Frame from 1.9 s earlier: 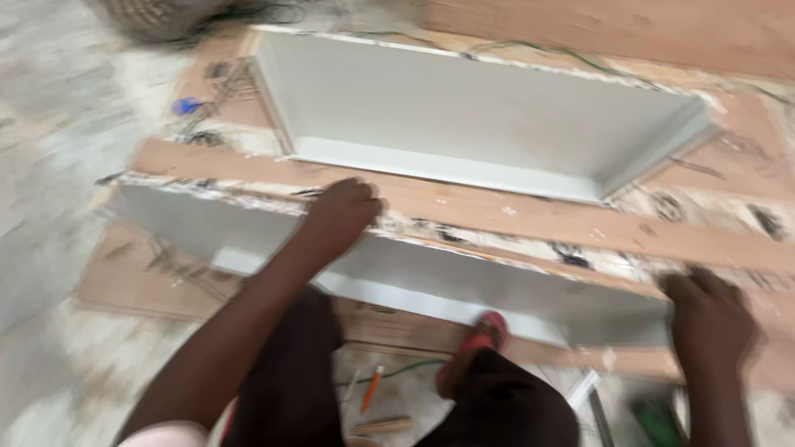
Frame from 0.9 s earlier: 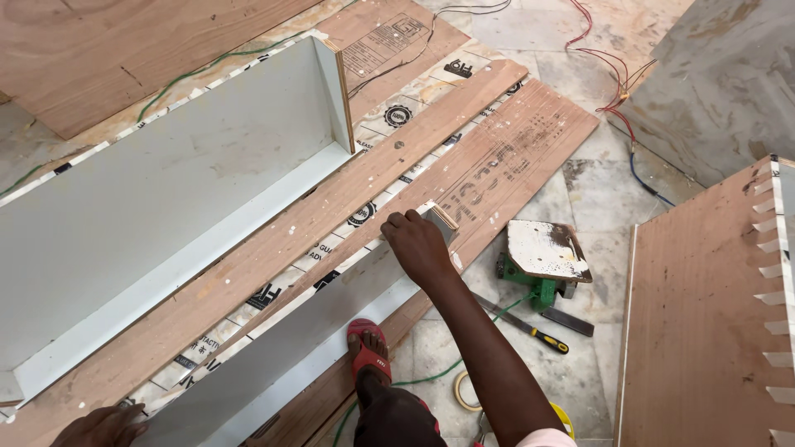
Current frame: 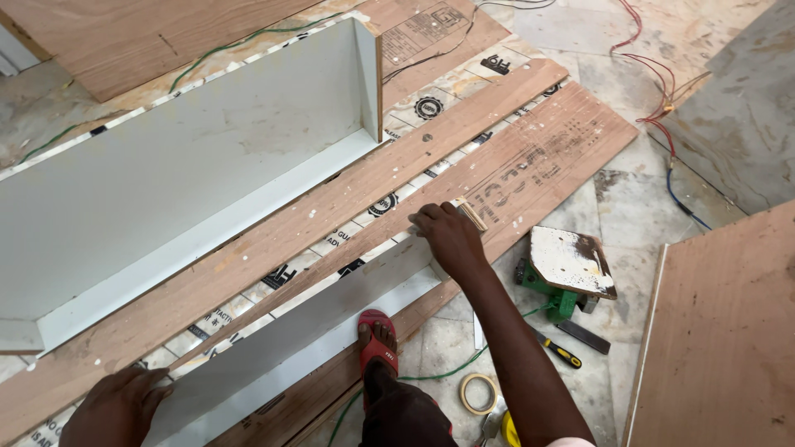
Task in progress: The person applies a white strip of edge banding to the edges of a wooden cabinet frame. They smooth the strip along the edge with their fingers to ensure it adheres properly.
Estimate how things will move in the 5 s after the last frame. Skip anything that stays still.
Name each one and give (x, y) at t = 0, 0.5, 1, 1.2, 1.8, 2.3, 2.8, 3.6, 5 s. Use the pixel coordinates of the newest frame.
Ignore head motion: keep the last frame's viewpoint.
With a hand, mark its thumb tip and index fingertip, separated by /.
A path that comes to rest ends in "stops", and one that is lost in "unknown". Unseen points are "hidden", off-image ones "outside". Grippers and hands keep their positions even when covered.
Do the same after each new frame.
white printed edge banding strip: (280, 310) (262, 323) (254, 327) (256, 327) (243, 335) (270, 321) (269, 323) (269, 320) (257, 333)
left hand: (165, 393)/(157, 377) (163, 393)/(156, 379) (166, 393)/(157, 381) (170, 394)/(151, 367) (386, 265)/(371, 252) (414, 242)/(403, 232) stops
right hand: (421, 231)/(415, 219) (419, 232)/(415, 222) (418, 233)/(413, 218) (430, 232)/(427, 214) (487, 187)/(479, 196) (465, 205)/(464, 200) (461, 201)/(462, 200) (461, 203)/(461, 204) (471, 199)/(455, 191)

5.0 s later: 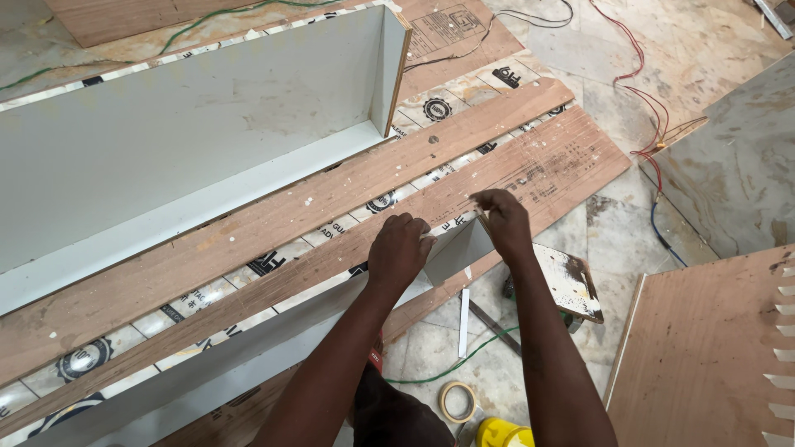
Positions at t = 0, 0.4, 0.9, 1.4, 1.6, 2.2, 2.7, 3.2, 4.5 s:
right hand: (494, 209)/(479, 199) (498, 225)/(491, 213) (488, 224)/(488, 214) (485, 228)/(488, 215) (484, 229)/(486, 215) (475, 239)/(484, 216) (498, 216)/(497, 209) (481, 208)/(482, 212) (450, 219)/(474, 209)

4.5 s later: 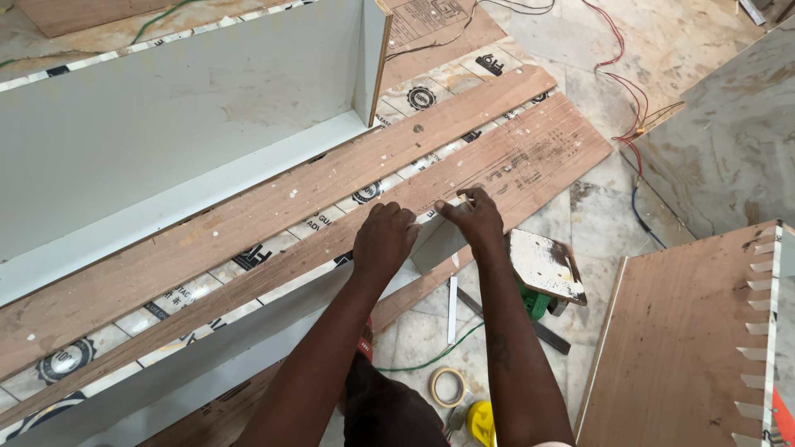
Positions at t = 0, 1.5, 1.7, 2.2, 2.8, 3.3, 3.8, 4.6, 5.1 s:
white printed edge banding strip: (246, 308) (251, 307) (254, 306) (256, 304) (258, 299) stops
right hand: (437, 204)/(461, 194) (470, 198)/(470, 194) (470, 198)/(470, 194) (470, 198)/(470, 195) (462, 200)/(461, 188) (462, 199)/(463, 187) (467, 227)/(468, 198) (441, 239)/(450, 216) (446, 231)/(462, 207)

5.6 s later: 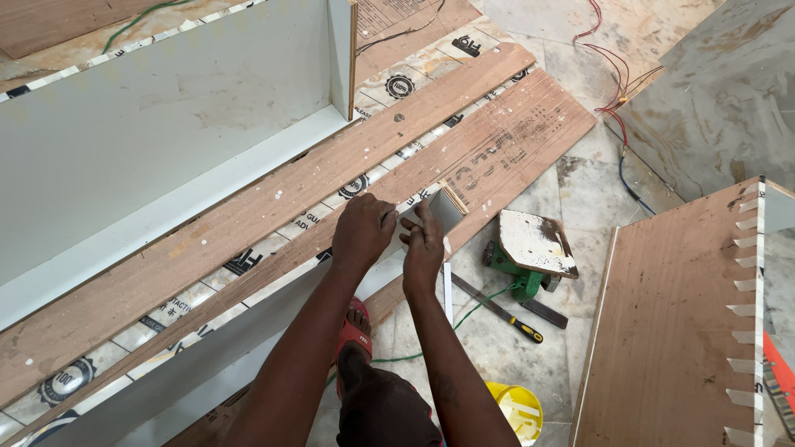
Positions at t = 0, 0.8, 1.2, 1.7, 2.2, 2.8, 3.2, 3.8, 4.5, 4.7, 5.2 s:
white printed edge banding strip: (242, 305) (233, 310) (231, 312) (229, 313) (212, 322) (187, 328) (188, 328) (183, 340) (150, 351) (149, 354) (153, 349)
left hand: (395, 213)/(391, 209) (395, 216)/(390, 214) (393, 216)/(389, 199) (392, 218)/(390, 213) (364, 234)/(358, 217) (326, 259)/(325, 244) (322, 260)/(327, 247) (319, 264)/(323, 251) (272, 296)/(271, 280) (267, 295)/(272, 283) (265, 298)/(270, 286)
right hand: (417, 229)/(423, 201) (443, 209)/(434, 186) (442, 176)/(451, 165) (437, 181)/(449, 167) (396, 215)/(394, 209) (364, 228)/(365, 220) (374, 241)/(361, 224) (359, 258)/(343, 242) (339, 270)/(317, 254) (323, 272)/(305, 260) (313, 291)/(296, 266)

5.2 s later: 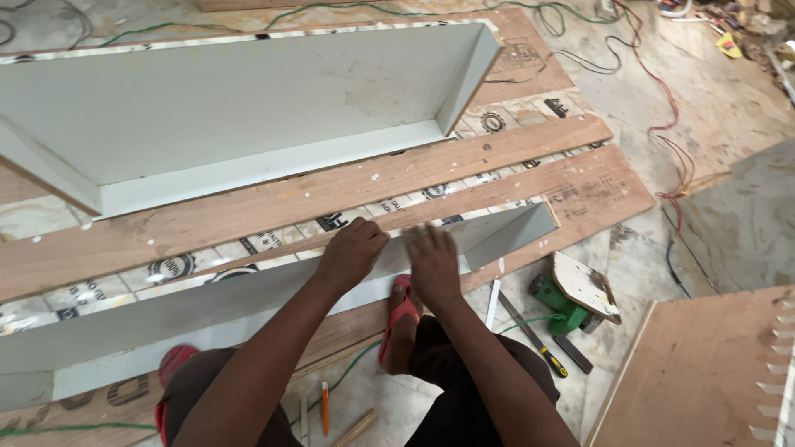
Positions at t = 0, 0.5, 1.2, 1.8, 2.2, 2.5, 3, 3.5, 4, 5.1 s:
white printed edge banding strip: (283, 260) (293, 260) (301, 260) (297, 259) (290, 261) (290, 261) (281, 260) (280, 262) (276, 261) (274, 263)
left hand: (378, 249)/(385, 241) (376, 250)/(383, 241) (379, 250)/(385, 243) (385, 252)/(385, 244) (385, 252)/(387, 242) (382, 255)/(386, 242) (369, 254)/(375, 241) (361, 244)/(370, 231) (359, 233)/(369, 228) (362, 240)/(367, 232)
right hand: (416, 256)/(409, 232) (493, 234)/(476, 214) (456, 248)/(465, 228) (447, 253)/(464, 226) (420, 260)/(438, 230) (407, 265)/(422, 235) (398, 267)/(415, 239) (383, 270)/(399, 240) (354, 283)/(370, 247) (375, 277)/(382, 252)

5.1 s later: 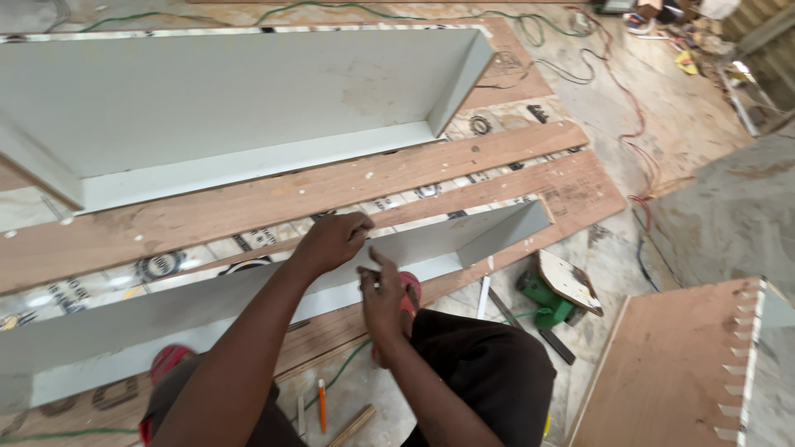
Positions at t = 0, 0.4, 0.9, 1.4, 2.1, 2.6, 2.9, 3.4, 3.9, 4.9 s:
white printed edge banding strip: (276, 257) (311, 253) (288, 258) (255, 256) (233, 258) (237, 256) (249, 252) (242, 257) stops
left hand: (364, 234)/(368, 227) (367, 250)/(372, 233) (363, 248)/(366, 232) (340, 248)/(341, 234) (332, 242)/(333, 236) (330, 239)/(330, 235) (329, 238)/(329, 234) (307, 257)/(305, 240) (277, 268)/(272, 252) (246, 269)/(240, 258)
right hand: (374, 271)/(380, 247) (535, 226)/(538, 205) (525, 212)/(529, 195) (369, 233)/(368, 227) (360, 233)/(362, 229) (355, 233)/(356, 228) (354, 231)/(358, 227) (351, 231)/(354, 228) (312, 245)/(322, 241) (271, 254)/(281, 250)

